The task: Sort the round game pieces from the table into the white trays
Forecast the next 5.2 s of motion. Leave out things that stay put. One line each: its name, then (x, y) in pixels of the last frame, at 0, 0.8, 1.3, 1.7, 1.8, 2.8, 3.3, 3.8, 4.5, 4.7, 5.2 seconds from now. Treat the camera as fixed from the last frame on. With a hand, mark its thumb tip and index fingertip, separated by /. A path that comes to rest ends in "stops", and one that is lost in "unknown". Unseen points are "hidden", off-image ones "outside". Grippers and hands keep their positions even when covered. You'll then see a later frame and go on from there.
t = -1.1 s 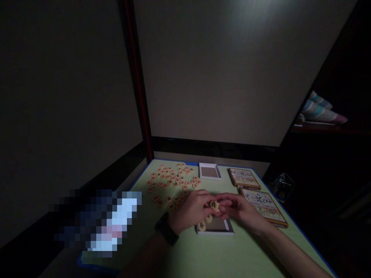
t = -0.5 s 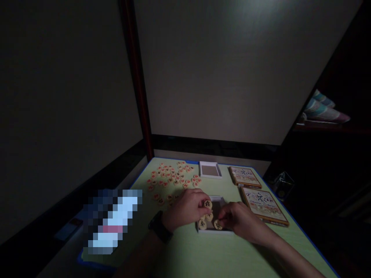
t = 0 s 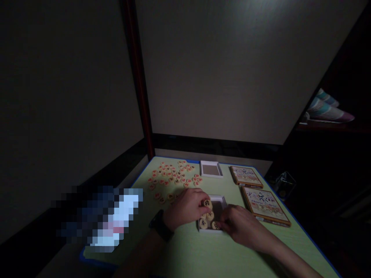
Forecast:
round wooden piece with black character: (206, 203) (211, 210) (214, 223) (211, 224) (211, 225) (203, 232) stops
left hand: (209, 210)/(211, 204) (213, 219)/(214, 212) (203, 235)/(206, 201) (200, 237)/(203, 202) (200, 237)/(203, 202) (175, 181)/(180, 180) (185, 185)/(188, 186) (168, 178)/(172, 176) (158, 173)/(161, 172) (153, 171)/(155, 172) (152, 170)/(154, 172)
right hand: (221, 223)/(222, 229) (217, 211)/(222, 224) (213, 221)/(223, 228) (214, 225)/(219, 232) (215, 224)/(219, 233) (219, 198)/(213, 192) (213, 202)/(206, 198) unknown

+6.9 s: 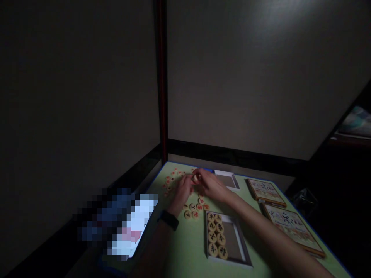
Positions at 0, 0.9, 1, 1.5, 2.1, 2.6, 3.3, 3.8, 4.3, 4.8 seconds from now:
round wooden piece with red character: hidden (226, 204) (226, 204) (226, 206) (232, 199) (226, 221) (226, 223) hidden hidden hidden
round wooden piece with red character: hidden hidden hidden hidden (221, 199) (218, 198) (220, 199) (227, 210) (226, 219) (226, 220)
left hand: (190, 177)/(194, 179) (225, 202)/(224, 198) (225, 203)/(225, 199) (226, 205)/(227, 202) (223, 200)/(223, 196) (221, 198)/(219, 194) (223, 199)/(222, 196) (228, 208)/(224, 201) (208, 188)/(207, 189) (209, 188)/(207, 189)
right hand: (198, 182)/(192, 175) (225, 209)/(223, 201) (225, 209)/(223, 202) (224, 213)/(222, 203) (232, 203)/(228, 196) (231, 226)/(225, 222) (230, 217)/(227, 214) (232, 215)/(226, 208) (228, 222)/(228, 222) (229, 224)/(223, 218)

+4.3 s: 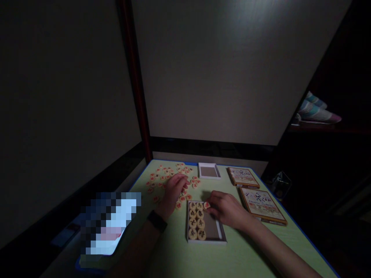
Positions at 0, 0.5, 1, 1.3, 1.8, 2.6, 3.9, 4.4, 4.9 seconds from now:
left hand: (188, 179)/(187, 180) (188, 179)/(187, 181) (183, 175)/(183, 179) (179, 176)/(175, 184) (168, 171)/(162, 177) (168, 179)/(168, 179) (173, 182)/(174, 184) (173, 183)/(174, 184) (182, 171)/(184, 174)
right hand: (208, 208)/(208, 208) (209, 210)/(204, 205) (210, 210)/(204, 206) (220, 205)/(208, 198) (217, 208)/(207, 200) (208, 184)/(203, 184) (182, 172)/(177, 170) (181, 176)/(176, 176) (184, 178)/(180, 174)

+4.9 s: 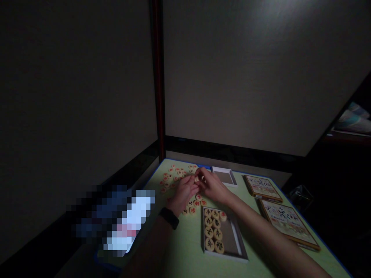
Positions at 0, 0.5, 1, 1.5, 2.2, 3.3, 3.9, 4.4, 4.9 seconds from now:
round wooden piece with red character: (197, 178) (219, 192) (221, 203) (221, 206) (228, 221) hidden hidden hidden hidden
round wooden piece with red character: hidden (209, 193) hidden hidden (214, 189) (216, 196) (218, 200) (226, 207) (228, 219)
left hand: (198, 174)/(200, 177) (214, 185)/(212, 191) (222, 197)/(218, 200) (224, 199)/(218, 201) (219, 193)/(214, 194) (223, 197)/(216, 198) (223, 202)/(220, 198) (225, 205)/(222, 202) (211, 190)/(208, 187)
right hand: (199, 182)/(196, 177) (219, 194)/(215, 189) (223, 206)/(220, 196) (220, 210)/(221, 206) (235, 223)/(230, 226) (232, 217)/(228, 219) (234, 216)/(229, 216) (230, 211)/(227, 209) (233, 219)/(229, 221)

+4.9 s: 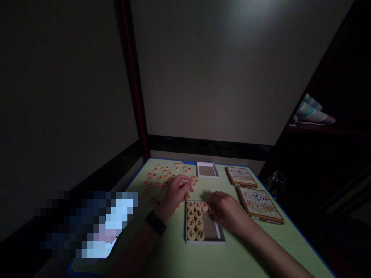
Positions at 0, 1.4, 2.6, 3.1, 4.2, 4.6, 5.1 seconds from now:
round wooden piece with red character: hidden hidden hidden hidden (191, 179) (208, 211) (206, 218)
left hand: (192, 184)/(190, 181) (173, 177)/(173, 177) (175, 183)/(178, 184) (175, 184)/(177, 184) (189, 179)/(192, 180) (193, 180)/(194, 185) (195, 180)/(195, 189)
right hand: (214, 208)/(211, 211) (201, 185)/(197, 186) (189, 181)/(188, 184) (186, 183)/(184, 185) (191, 183)/(188, 179) (210, 211)/(204, 208) (211, 221)/(204, 211)

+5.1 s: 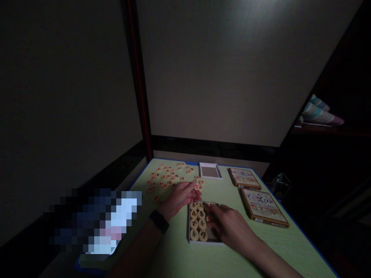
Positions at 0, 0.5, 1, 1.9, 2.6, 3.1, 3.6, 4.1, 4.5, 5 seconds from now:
round wooden piece with red character: (197, 187) (199, 190) (206, 205) (206, 209) (207, 209) (209, 216) stops
left hand: (198, 181)/(198, 190) (200, 183)/(199, 194) (210, 197)/(203, 207) (203, 185)/(197, 197) (203, 186)/(198, 198) (204, 187)/(199, 198) (207, 192)/(201, 198) stops
right hand: (214, 222)/(207, 212) (213, 220)/(209, 215) (209, 210)/(206, 203) (208, 210)/(207, 211) (210, 210)/(207, 210) (221, 216)/(209, 199) (219, 212)/(209, 198) (222, 216)/(209, 207) (218, 213)/(209, 210) (217, 211)/(208, 208)

